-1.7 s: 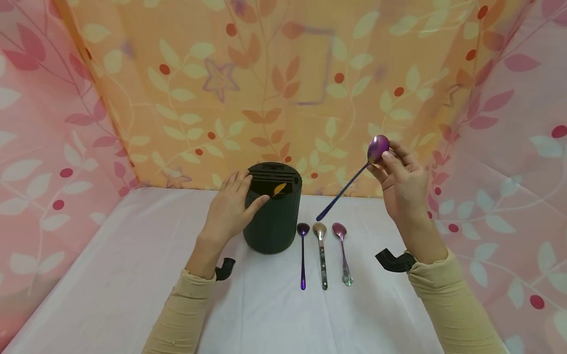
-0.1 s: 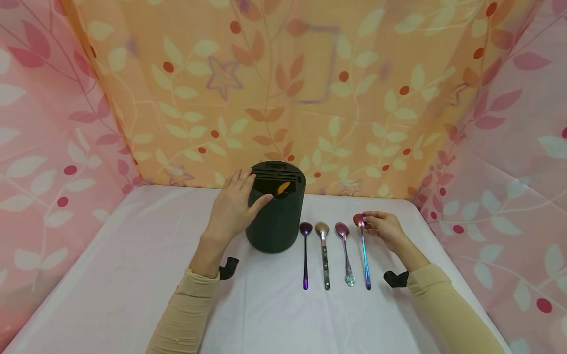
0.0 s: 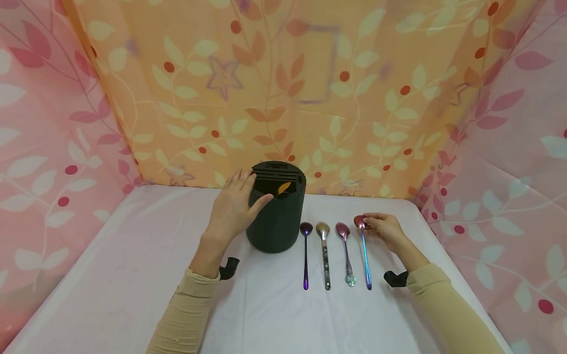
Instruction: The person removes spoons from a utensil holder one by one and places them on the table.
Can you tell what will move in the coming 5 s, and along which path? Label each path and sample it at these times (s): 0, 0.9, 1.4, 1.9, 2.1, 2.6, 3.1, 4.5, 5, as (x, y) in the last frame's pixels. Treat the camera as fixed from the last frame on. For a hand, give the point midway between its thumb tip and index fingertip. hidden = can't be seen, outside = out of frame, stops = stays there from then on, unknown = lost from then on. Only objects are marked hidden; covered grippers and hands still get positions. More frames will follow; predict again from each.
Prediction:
gold spoon: (283, 189) (283, 189) (283, 189) (283, 189) (283, 189) (283, 189) (280, 187) (285, 185) (306, 175)
right hand: (364, 219) (362, 226) (368, 221) (350, 196) (334, 190) (296, 190) (283, 183) (301, 167) (341, 160)

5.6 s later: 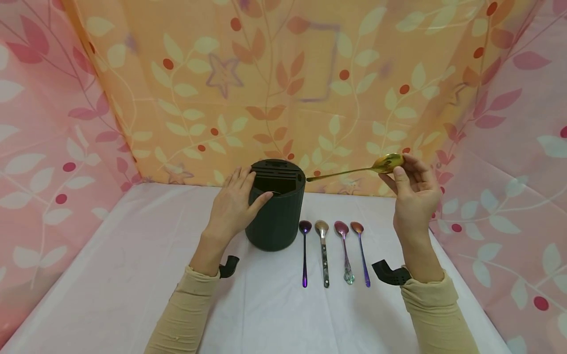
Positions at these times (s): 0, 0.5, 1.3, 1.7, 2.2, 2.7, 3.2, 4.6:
gold spoon: (356, 170) (388, 197) (387, 241) (384, 248) (379, 250) (380, 249) (386, 262) (386, 262)
right hand: (399, 160) (419, 175) (384, 203) (379, 213) (372, 220) (375, 223) (379, 222) (279, 188)

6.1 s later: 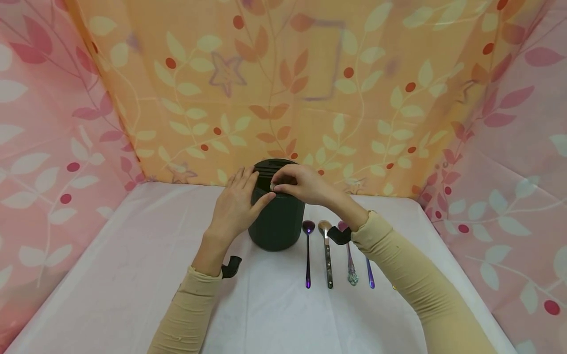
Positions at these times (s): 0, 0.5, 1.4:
silver spoon with pink handle: (273, 188) (274, 184) (299, 172)
right hand: (273, 188) (275, 183) (316, 148)

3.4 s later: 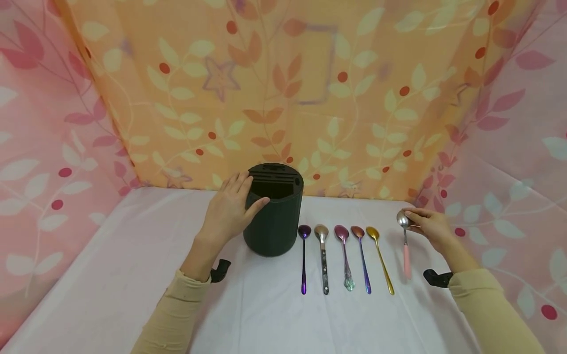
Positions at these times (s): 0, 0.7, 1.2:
silver spoon with pink handle: (406, 244) (398, 254) (397, 257)
right hand: (402, 213) (390, 225) (389, 229)

